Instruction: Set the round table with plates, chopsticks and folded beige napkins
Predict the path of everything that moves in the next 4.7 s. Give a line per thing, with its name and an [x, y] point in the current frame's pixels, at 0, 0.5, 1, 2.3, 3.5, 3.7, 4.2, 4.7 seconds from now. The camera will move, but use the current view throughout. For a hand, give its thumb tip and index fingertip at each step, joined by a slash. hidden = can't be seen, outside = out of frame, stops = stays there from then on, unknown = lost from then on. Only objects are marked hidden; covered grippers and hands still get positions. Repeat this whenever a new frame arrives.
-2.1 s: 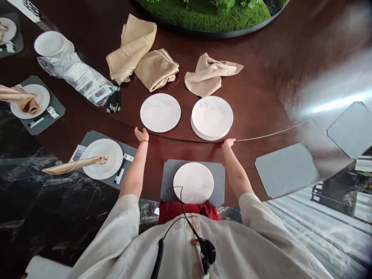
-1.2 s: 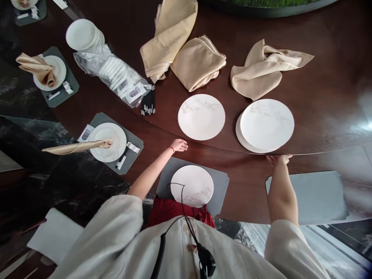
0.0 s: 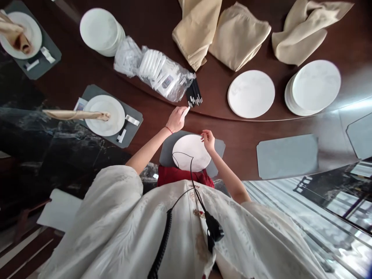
white wet-wipe packet with printed picture: [185, 112] [166, 152] [164, 151] [158, 142] stops
white chopstick rest: hidden hidden hidden hidden [186, 81] [200, 124] [213, 147] [209, 142]
pair of black chopsticks: hidden hidden hidden hidden [213, 86] [220, 117] [216, 176] [209, 179]
left hand: [182, 119]/[184, 110] [168, 158]/[162, 146] [167, 157]/[162, 146] [181, 67]/[183, 66] [189, 65]/[187, 66] [205, 116]/[203, 115] [210, 151]/[215, 147] [212, 151]/[214, 139]
right hand: [205, 133]/[203, 133] [210, 156]/[211, 153] [206, 155]/[208, 153] [212, 111]/[212, 111] [211, 96]/[215, 97] [217, 118]/[219, 120] [212, 176]/[212, 177] [208, 179]/[207, 180]

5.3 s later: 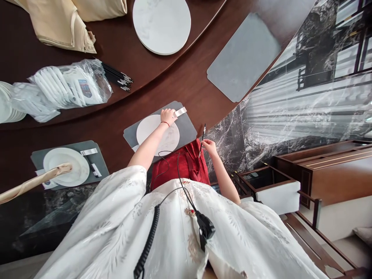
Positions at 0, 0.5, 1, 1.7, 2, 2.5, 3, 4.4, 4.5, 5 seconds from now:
white chopstick rest: [180, 112] [178, 114] [169, 115] stops
pair of black chopsticks: [202, 140] [197, 141] [180, 141] [172, 128] [171, 129] [167, 128] [164, 126] [152, 145] stops
slim white toothpick packet: hidden hidden hidden hidden hidden hidden hidden hidden outside [29, 155]
left hand: [177, 118]/[176, 114] [178, 120]/[176, 110] [183, 145]/[184, 146] [158, 142]/[160, 142] [153, 143]/[156, 143] [149, 144]/[152, 144] [142, 139]/[145, 139] unknown
right hand: [201, 142]/[202, 142] [196, 141]/[198, 141] [184, 143]/[183, 141] [177, 129]/[178, 130] [176, 129]/[178, 129] [176, 129]/[177, 127] [175, 132]/[175, 126] [160, 132]/[162, 129] [158, 132]/[160, 130] [124, 138]/[130, 137]

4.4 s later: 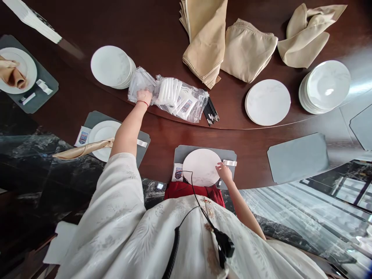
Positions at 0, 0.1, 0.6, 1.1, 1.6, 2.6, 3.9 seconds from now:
slim white toothpick packet: hidden [145, 100] [203, 169] [206, 203] [214, 184] [181, 191] [181, 191]
small white plate: [110, 65] [110, 65] [110, 65] [110, 65] [110, 65] [138, 21] [183, 147]
beige cloth napkin: [205, 43] [205, 43] [205, 43] [205, 43] [205, 43] [205, 43] [244, 47]
right hand: [217, 167]/[217, 165] [216, 167]/[216, 164] [215, 173]/[210, 169] [206, 207]/[202, 199] [213, 185]/[213, 183] [225, 114]/[223, 115] [221, 89]/[221, 88]

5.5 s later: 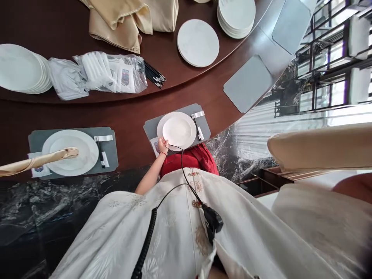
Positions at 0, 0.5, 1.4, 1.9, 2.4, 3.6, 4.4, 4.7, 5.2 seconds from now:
small white plate: [177, 132] [176, 132] [212, 139] stops
beige cloth napkin: hidden hidden [370, 132] [316, 59] [358, 39] [235, 99] [240, 83] [241, 82] [230, 89]
left hand: [168, 140]/[164, 139] [168, 142]/[165, 141] [278, 117]/[280, 116] [268, 60]/[257, 59] [259, 85]/[253, 85] [221, 140]/[219, 144] [208, 86]/[209, 89] [206, 88]/[204, 87] [204, 89]/[204, 89]

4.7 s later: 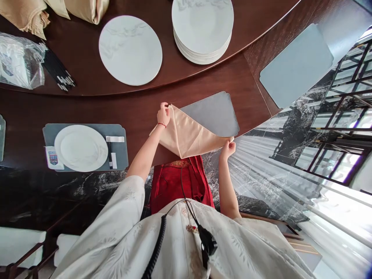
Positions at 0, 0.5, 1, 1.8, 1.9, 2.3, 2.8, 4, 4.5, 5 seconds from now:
beige cloth napkin: [185, 136] [178, 132] [179, 133] [178, 129] [178, 128] [173, 119] [176, 116] [175, 119] [154, 134] [146, 137]
left hand: [169, 109]/[169, 106] [169, 108]/[169, 108] [168, 108]/[168, 109] [164, 144]/[169, 138] [163, 142]/[168, 140] [160, 128]/[159, 129] [173, 116]/[175, 115] [179, 121]/[179, 117] [154, 143]/[157, 139] [143, 143]/[139, 141]
right hand: [227, 140]/[221, 138] [173, 111]/[174, 111] [175, 109]/[174, 109] [194, 139]/[188, 139] [193, 139]/[189, 139] [188, 115]/[191, 119] [181, 115]/[181, 118] [183, 134]/[181, 130] [163, 141]/[165, 138] [159, 149]/[155, 148]

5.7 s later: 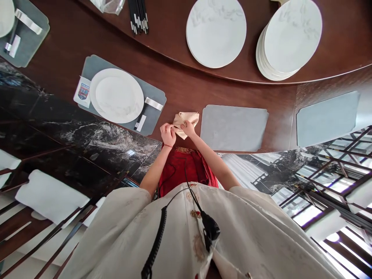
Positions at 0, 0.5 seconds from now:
left hand: [175, 129]/[177, 125] [179, 132]/[181, 131]

